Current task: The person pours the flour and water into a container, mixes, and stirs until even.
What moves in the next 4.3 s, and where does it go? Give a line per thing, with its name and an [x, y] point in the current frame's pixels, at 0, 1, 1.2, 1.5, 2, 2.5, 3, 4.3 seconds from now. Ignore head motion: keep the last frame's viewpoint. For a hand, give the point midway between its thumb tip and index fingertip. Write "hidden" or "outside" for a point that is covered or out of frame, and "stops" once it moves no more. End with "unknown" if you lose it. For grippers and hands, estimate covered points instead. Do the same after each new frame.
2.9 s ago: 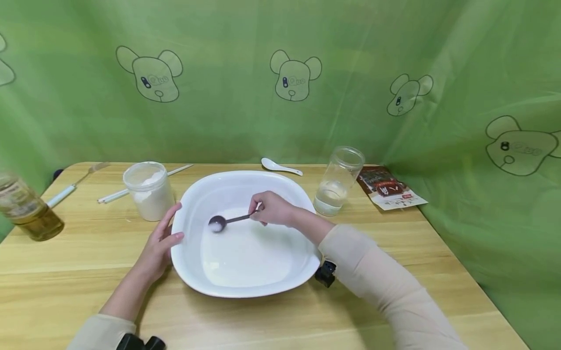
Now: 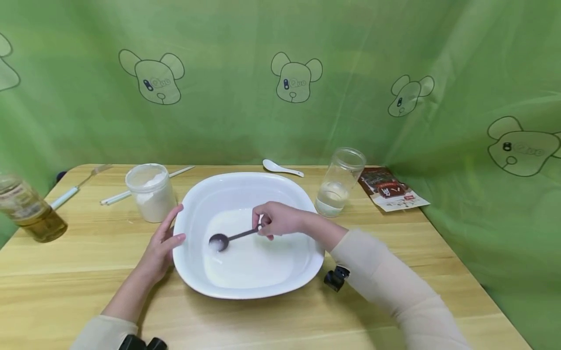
dark brown long-handled spoon: [236, 236] [274, 214] [255, 219] [249, 241] [290, 225] [252, 217] [255, 260] [242, 225]
right hand: [273, 230] [304, 211] [288, 215] [286, 231] [319, 217] [285, 213] [292, 244] [275, 221]

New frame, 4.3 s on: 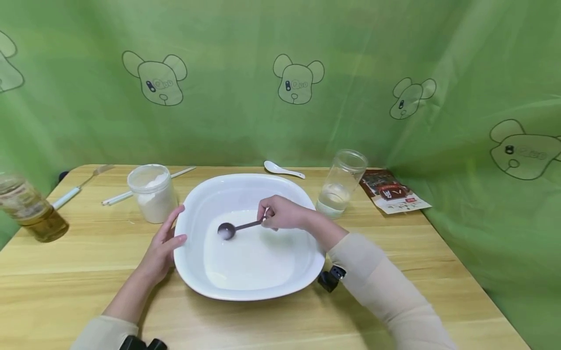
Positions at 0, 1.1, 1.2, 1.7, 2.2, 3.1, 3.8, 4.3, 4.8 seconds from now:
dark brown long-handled spoon: [243, 227] [285, 214] [278, 212] [241, 229] [266, 258] [240, 223] [285, 242] [266, 216] [243, 248]
right hand: [276, 222] [314, 210] [307, 209] [275, 226] [303, 245] [274, 219] [318, 232] [297, 214] [281, 239]

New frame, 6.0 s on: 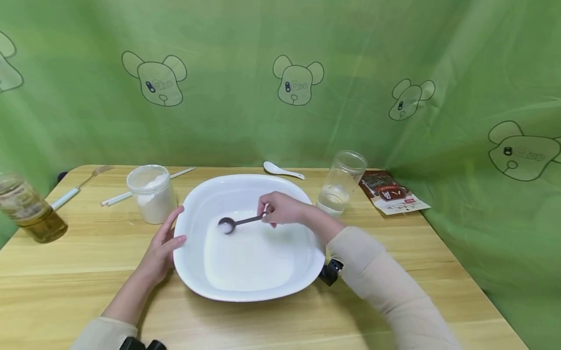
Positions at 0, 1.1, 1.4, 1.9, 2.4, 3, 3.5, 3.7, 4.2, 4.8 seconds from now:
dark brown long-handled spoon: [243, 222] [279, 216] [247, 226] [272, 257] [276, 216] [245, 258] [289, 240] [280, 225] [239, 239] [289, 244]
right hand: [278, 219] [310, 213] [282, 223] [308, 243] [307, 214] [284, 244] [320, 230] [311, 219] [275, 233] [321, 233]

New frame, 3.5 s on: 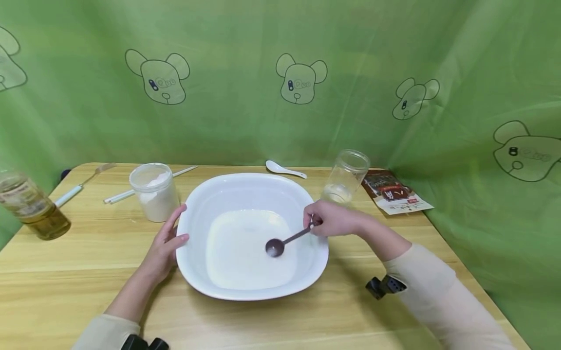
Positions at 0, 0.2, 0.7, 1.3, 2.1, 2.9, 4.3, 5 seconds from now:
dark brown long-handled spoon: [291, 239] [282, 224] [241, 238] [292, 243] [237, 237] [294, 223] [248, 234] [294, 226]
right hand: [322, 229] [313, 219] [277, 233] [324, 233] [273, 233] [323, 218] [284, 231] [324, 218]

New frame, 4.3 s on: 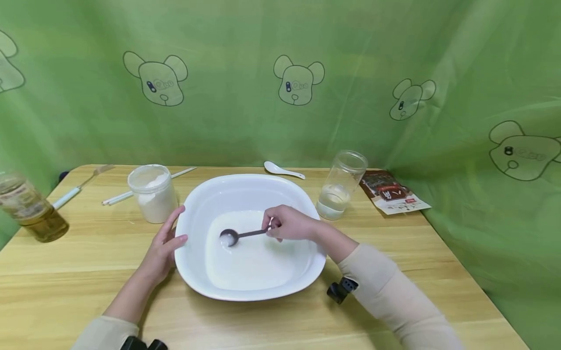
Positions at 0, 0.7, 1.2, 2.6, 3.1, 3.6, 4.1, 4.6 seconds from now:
dark brown long-handled spoon: [246, 234] [292, 227] [241, 218] [253, 226] [287, 237] [297, 216] [302, 198] [335, 195]
right hand: [282, 232] [322, 218] [274, 217] [289, 222] [319, 228] [329, 213] [342, 203] [377, 209]

